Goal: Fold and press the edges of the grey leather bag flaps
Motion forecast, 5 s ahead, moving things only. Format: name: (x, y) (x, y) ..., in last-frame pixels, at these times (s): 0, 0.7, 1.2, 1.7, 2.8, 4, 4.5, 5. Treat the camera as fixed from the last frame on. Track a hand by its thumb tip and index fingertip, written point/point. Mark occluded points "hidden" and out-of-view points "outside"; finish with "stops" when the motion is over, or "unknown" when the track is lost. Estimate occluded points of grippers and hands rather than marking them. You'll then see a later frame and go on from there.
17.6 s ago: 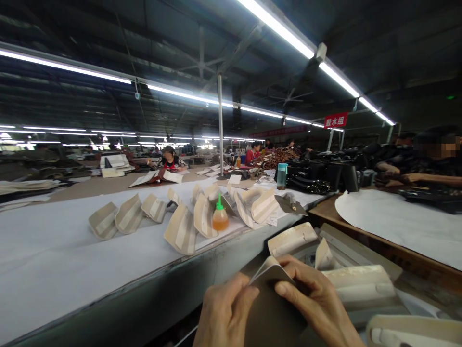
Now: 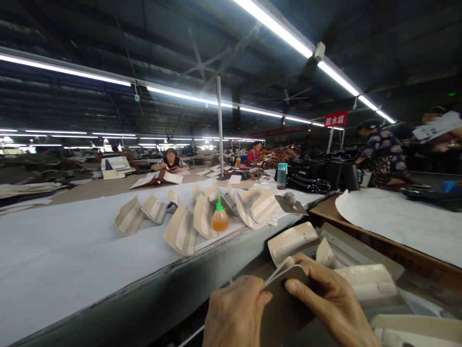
grey leather bag flap with cream lining: (280, 307) (291, 318) (297, 324) (294, 320) (289, 323) (285, 317) (281, 315) (280, 316)
left hand: (255, 287)/(262, 305) (253, 303)/(274, 302) unknown
right hand: (286, 278)/(296, 294) (300, 288)/(306, 303) (303, 292)/(309, 310) (295, 282)/(301, 299) (286, 287)/(289, 303) (288, 277)/(287, 287) (290, 279)/(288, 287) (291, 282)/(288, 289)

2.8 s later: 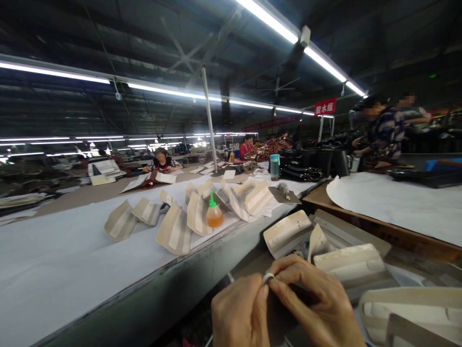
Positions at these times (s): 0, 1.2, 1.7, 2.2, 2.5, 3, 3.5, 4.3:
grey leather bag flap with cream lining: (278, 313) (275, 308) (270, 306) (269, 307) (268, 308) (272, 303) (272, 304) (240, 278)
left hand: (256, 285)/(267, 303) (259, 291)/(263, 290) (253, 284)/(257, 297) (251, 288)/(252, 307) (249, 287)/(253, 305) (251, 291)/(255, 297) (250, 287)/(256, 301) (180, 270)/(181, 255)
right hand: (274, 278)/(277, 294) (276, 268)/(275, 278) (279, 269)/(276, 278) (279, 272)/(276, 280) (277, 274)/(276, 283) (287, 266)/(284, 273) (289, 266)/(286, 274) (303, 237)/(296, 239)

